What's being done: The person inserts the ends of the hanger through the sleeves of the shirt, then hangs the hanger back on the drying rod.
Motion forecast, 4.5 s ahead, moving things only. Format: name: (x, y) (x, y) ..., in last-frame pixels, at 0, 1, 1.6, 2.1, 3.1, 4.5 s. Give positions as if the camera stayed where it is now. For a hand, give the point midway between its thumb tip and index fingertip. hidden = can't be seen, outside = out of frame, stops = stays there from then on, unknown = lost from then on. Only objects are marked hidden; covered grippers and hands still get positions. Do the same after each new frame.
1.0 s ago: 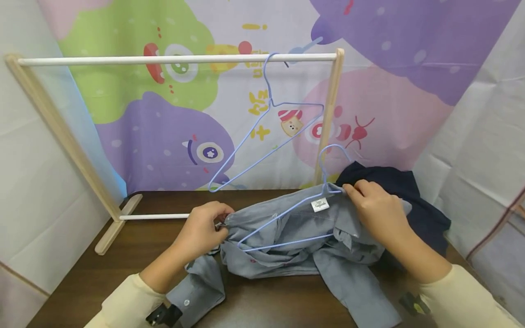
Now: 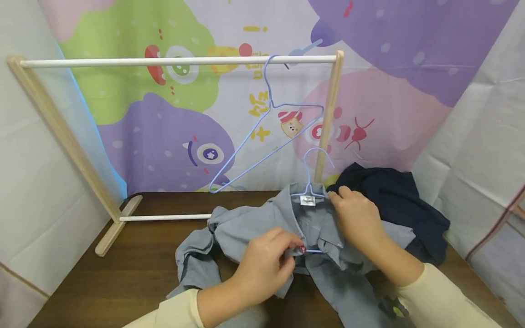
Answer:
grey button-up shirt: (299, 257) (294, 254) (291, 255) (290, 262) (280, 261) (215, 266)
light blue wire hanger: (309, 190) (309, 189) (296, 193) (288, 203) (242, 208) (136, 204)
left hand: (291, 244) (277, 196) (266, 201) (249, 219) (210, 226) (112, 236)
right hand: (329, 198) (328, 194) (327, 199) (322, 209) (346, 210) (323, 143)

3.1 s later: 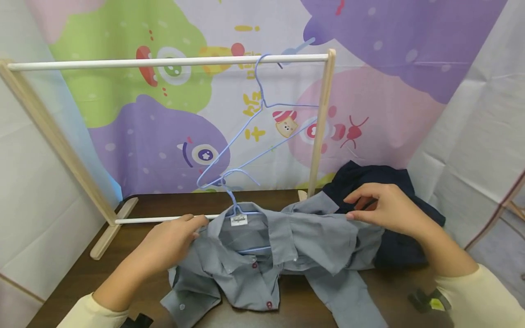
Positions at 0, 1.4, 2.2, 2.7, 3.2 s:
grey button-up shirt: (275, 262) (210, 268) (201, 258) (195, 239) (183, 217)
light blue wire hanger: (236, 210) (129, 207) (127, 197) (121, 169) (119, 125)
left hand: (204, 228) (105, 239) (104, 232) (99, 207) (91, 166)
right hand: (340, 209) (317, 142) (310, 145) stops

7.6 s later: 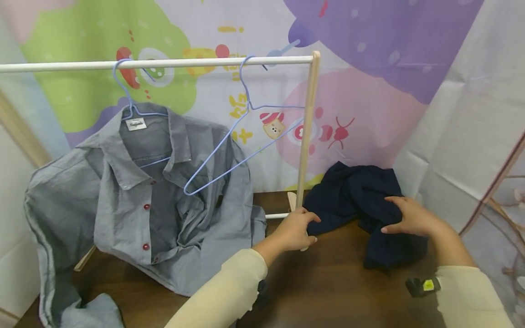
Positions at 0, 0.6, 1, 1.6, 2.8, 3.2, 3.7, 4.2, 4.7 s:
navy blue shirt: (367, 202) (367, 202) (367, 202) (363, 216) (353, 245) (339, 252) (327, 253) (318, 257) (338, 263)
left hand: (313, 227) (323, 224) (323, 232) (322, 247) (312, 292) (306, 297) (298, 305) (292, 311) (286, 263)
right hand: (374, 210) (364, 199) (368, 212) (369, 230) (360, 264) (352, 268) (342, 273) (331, 276) (336, 274)

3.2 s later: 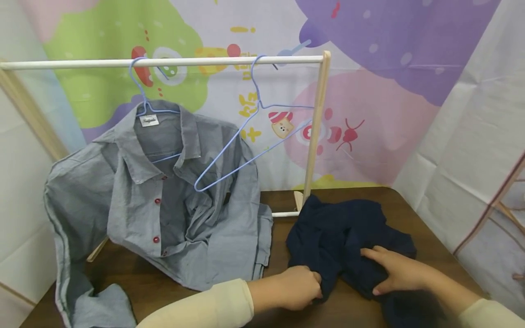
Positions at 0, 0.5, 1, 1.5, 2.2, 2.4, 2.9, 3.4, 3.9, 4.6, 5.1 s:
navy blue shirt: (353, 244) (341, 248) (329, 250) (334, 253) (337, 244) (340, 243) (340, 247) (339, 246) (339, 242) (339, 231) (328, 216)
left hand: (311, 295) (303, 303) (297, 308) (292, 261) (287, 210) (284, 210) (286, 219) (283, 227) (275, 218) (271, 185) (246, 144)
right hand: (358, 268) (347, 273) (336, 275) (342, 274) (361, 225) (368, 223) (374, 216) (334, 278) (365, 259) (396, 199) (390, 144)

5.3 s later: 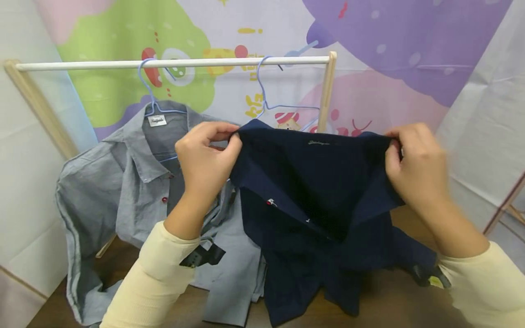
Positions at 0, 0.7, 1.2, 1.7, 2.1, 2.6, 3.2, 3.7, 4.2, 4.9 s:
light blue wire hanger: (266, 108) (266, 108) (266, 108) (266, 108) (266, 108) (266, 108) (266, 108) (266, 108) (266, 108) (264, 96)
navy blue shirt: (324, 214) (322, 235) (315, 247) (314, 248) (315, 247) (314, 247) stops
left hand: (235, 131) (260, 172) (260, 198) (253, 198) (251, 201) (254, 200) (244, 176) (234, 160) (231, 148) (224, 145)
right hand: (384, 139) (366, 165) (347, 195) (345, 195) (344, 190) (335, 194) (336, 194) (338, 196) stops

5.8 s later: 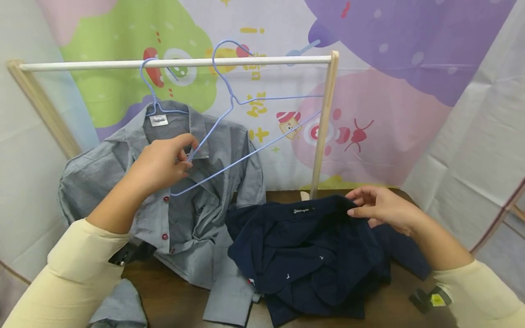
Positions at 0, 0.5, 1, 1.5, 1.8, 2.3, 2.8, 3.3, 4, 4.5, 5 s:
light blue wire hanger: (235, 103) (224, 136) (237, 166) (238, 171) (255, 188) (283, 193) (305, 196) (320, 203) (327, 205) (331, 204) (333, 205)
left hand: (195, 157) (172, 178) (176, 199) (174, 203) (197, 217) (229, 228) (256, 235) (267, 237) (273, 237) (273, 236) (262, 225)

